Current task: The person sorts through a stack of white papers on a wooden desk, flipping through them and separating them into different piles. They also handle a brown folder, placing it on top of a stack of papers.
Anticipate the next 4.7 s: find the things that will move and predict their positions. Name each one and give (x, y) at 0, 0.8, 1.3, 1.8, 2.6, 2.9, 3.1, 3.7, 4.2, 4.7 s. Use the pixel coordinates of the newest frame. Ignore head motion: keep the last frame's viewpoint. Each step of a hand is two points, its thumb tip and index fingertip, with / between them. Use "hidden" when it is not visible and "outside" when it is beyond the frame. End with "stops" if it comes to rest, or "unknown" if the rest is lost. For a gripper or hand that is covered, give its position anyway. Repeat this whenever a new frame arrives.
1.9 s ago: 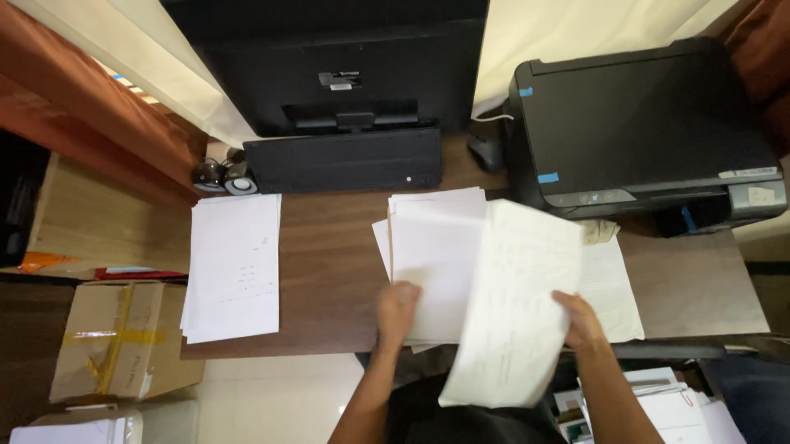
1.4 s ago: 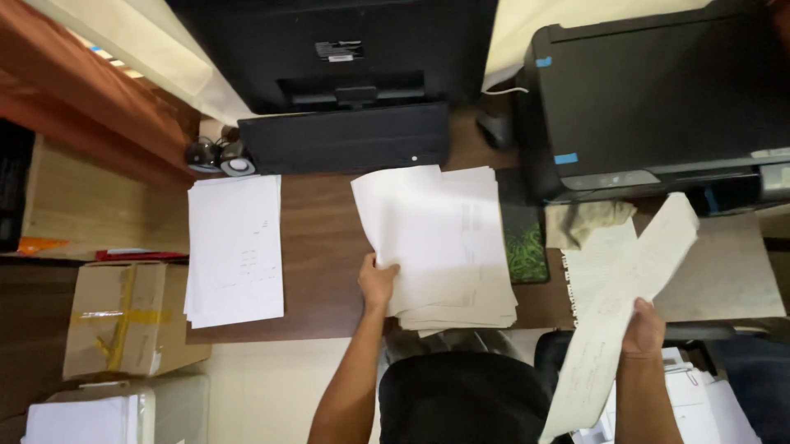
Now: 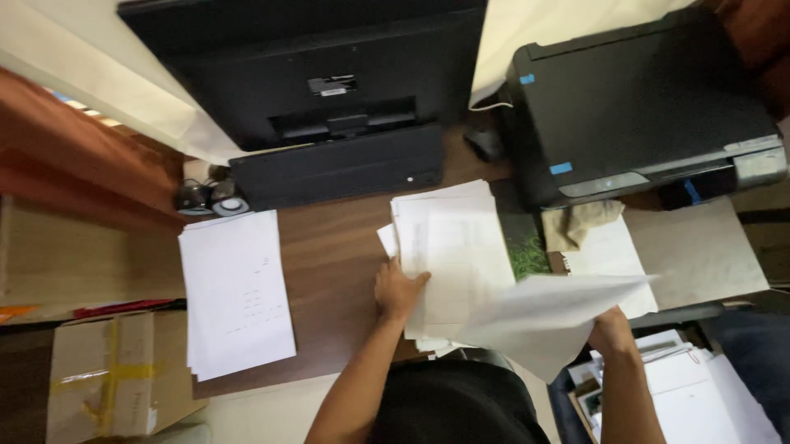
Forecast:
bunch of loose white sheets: (549, 314) (542, 295) (467, 256) (352, 316) (241, 314) (246, 311) (242, 308) (246, 295) stops
left hand: (429, 273)/(398, 260) (466, 325)/(471, 311) (423, 298)/(421, 286) (319, 353)/(303, 341) (204, 325)/(182, 312) (199, 285)/(179, 272) (197, 279)/(177, 262) (219, 327)/(201, 317) (468, 345)/(468, 327) (479, 338)/(484, 331)
right hand: (583, 302)/(575, 289) (562, 260)/(541, 260) (503, 256)/(501, 238) (397, 301)/(391, 289) (279, 299)/(282, 275) (266, 256)/(287, 232) (263, 252)/(278, 233) (334, 317)/(345, 295) (511, 302)/(513, 292) (539, 297)/(536, 288)

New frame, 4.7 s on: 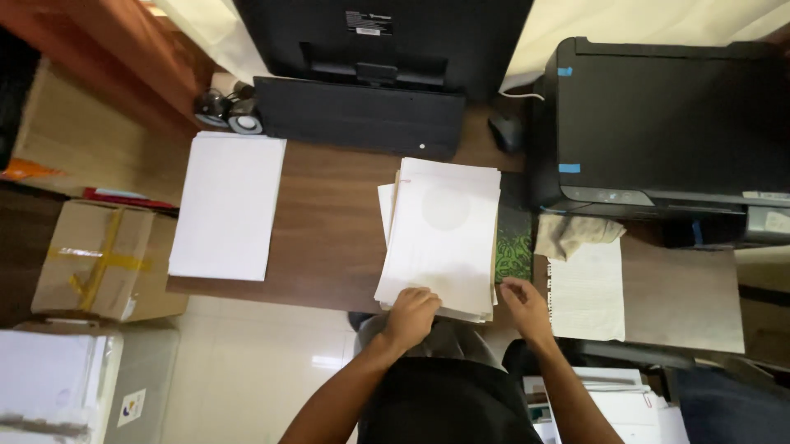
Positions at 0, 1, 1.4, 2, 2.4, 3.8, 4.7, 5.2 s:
paper-clipped document with round logo: (442, 237) (423, 228) (408, 238) (409, 246) (408, 240) (417, 233) (391, 226) (408, 219)
left hand: (433, 308)/(439, 303) (391, 272)/(389, 269) (400, 292)/(392, 293) (393, 273)/(394, 273) (406, 291)/(405, 289) (429, 271)/(436, 261) (325, 179)/(321, 186) (410, 252)/(419, 236)
right hand: (505, 289)/(505, 281) (455, 294)/(475, 260) (448, 282)/(446, 280) (471, 304)/(472, 294) (456, 296)/(460, 283) (460, 271)/(456, 271) (452, 276)/(444, 278) (437, 256)/(436, 259)

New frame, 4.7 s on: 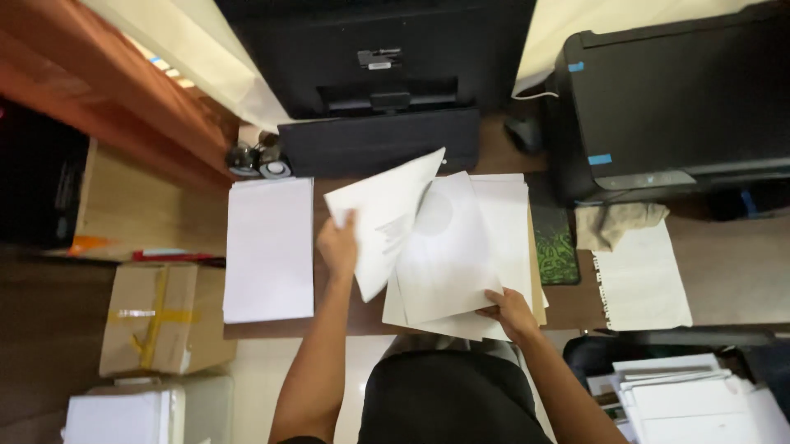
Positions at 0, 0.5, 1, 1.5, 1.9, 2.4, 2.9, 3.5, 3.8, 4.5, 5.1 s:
paper-clipped document with round logo: (420, 247) (434, 239) (434, 240) (440, 231) (442, 256) (422, 248) (452, 249) (411, 242) (409, 239) (433, 251) (445, 252)
left hand: (352, 212)/(349, 219) (443, 272)/(450, 254) (396, 221)/(393, 221) (456, 270)/(476, 252) (394, 257)/(392, 253) (332, 267)/(328, 250) (468, 283)/(462, 264) (333, 221)/(307, 192) (340, 221)/(351, 212) (450, 289)/(454, 280) (445, 275)/(446, 268)
right hand: (488, 289)/(480, 292) (470, 272)/(469, 274) (490, 265)/(480, 269) (493, 263)/(486, 268) (500, 302)/(492, 281) (519, 296)/(509, 286) (492, 293)/(499, 289) (497, 309)/(493, 280) (492, 308)/(487, 283) (486, 299)/(489, 295) (492, 269)/(495, 241)

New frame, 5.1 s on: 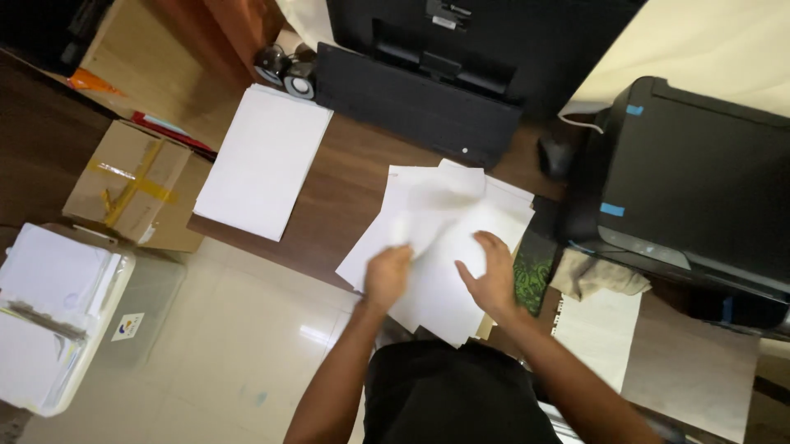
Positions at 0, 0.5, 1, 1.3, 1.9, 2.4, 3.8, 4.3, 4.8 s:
paper-clipped document with round logo: (417, 234) (407, 221) (397, 204) (407, 218) (401, 235) (388, 220) (458, 267) (457, 230) (446, 246)
left hand: (408, 255)/(412, 249) (345, 199)/(347, 196) (333, 177)/(337, 165) (409, 269)/(411, 251) (382, 227)/(386, 220) (339, 186)/(338, 160) (427, 257)/(443, 267) (391, 248)/(378, 235) (388, 248)/(390, 239)
right hand: (453, 267)/(467, 243) (470, 310)/(468, 289) (456, 285)/(457, 283) (421, 276)/(425, 272) (438, 291)/(462, 287) (433, 283)/(433, 283) (474, 295)/(469, 280) (487, 276)/(489, 268) (470, 265)/(476, 257)

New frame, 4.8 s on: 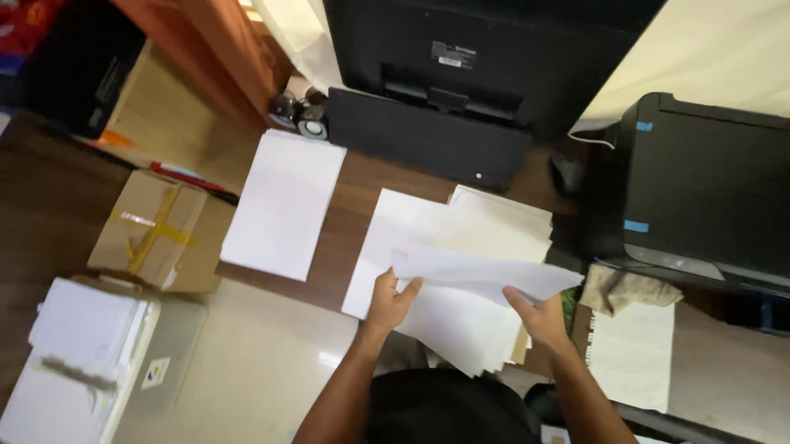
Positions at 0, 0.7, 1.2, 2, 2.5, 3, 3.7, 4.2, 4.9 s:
paper-clipped document with round logo: (479, 274) (380, 267) (374, 232) (276, 210) (282, 202) stops
bunch of off-white sheets with faint handwriting: (395, 247) (395, 247) (395, 247) (395, 247) (395, 247) (417, 244) (447, 250) (451, 276) (444, 266)
left hand: (421, 280)/(422, 271) (336, 255)/(338, 242) (315, 245)/(322, 229) (251, 207)/(239, 187) (339, 262)/(342, 243) (416, 326)/(424, 277) (408, 280)/(407, 252) (428, 306)/(444, 290) (409, 263)/(411, 264)
right hand: (504, 290)/(508, 281) (401, 270)/(415, 248) (402, 264)/(412, 251) (296, 218)/(318, 209) (423, 282)/(442, 273) (456, 263)/(456, 259) (453, 375)/(451, 321) (476, 349)/(475, 344) (479, 344)/(491, 342)

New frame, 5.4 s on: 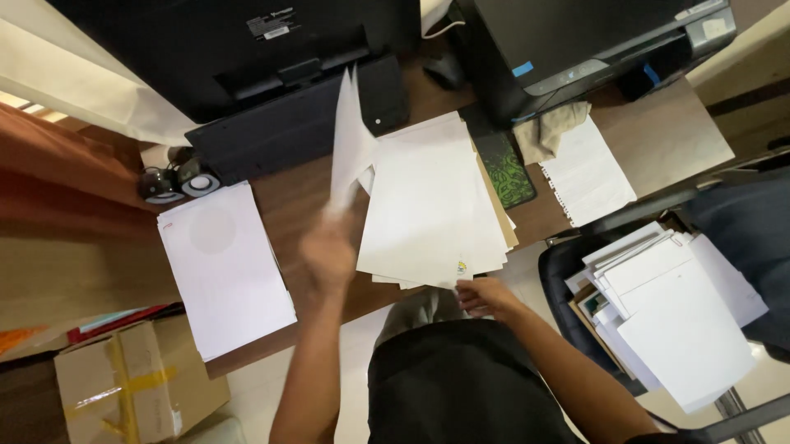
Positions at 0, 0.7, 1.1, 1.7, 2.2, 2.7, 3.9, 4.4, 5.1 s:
bunch of off-white sheets with faint handwriting: (351, 148) (426, 204) (427, 180) (381, 173) (358, 208) (267, 221) (438, 196) (383, 182) (294, 204)
printed letter with small logo: hidden (505, 215) (512, 193) (512, 193) (497, 194) (503, 183) (513, 173) (486, 182) (432, 220)
left hand: (335, 225)/(340, 211) (455, 245)/(456, 234) (440, 222)/(433, 220) (361, 227)/(352, 218) (320, 267)/(320, 264) (253, 300)/(249, 295) (458, 266)/(457, 253) (370, 256)/(362, 250) (269, 299)/(260, 289)
right hand: (462, 280)/(460, 288) (496, 242)/(484, 241) (522, 219)/(525, 203) (503, 234)/(505, 191) (508, 242)/(500, 237) (506, 136)/(508, 139) (503, 176)/(492, 171) (460, 285)/(436, 260) (477, 160)/(469, 167)

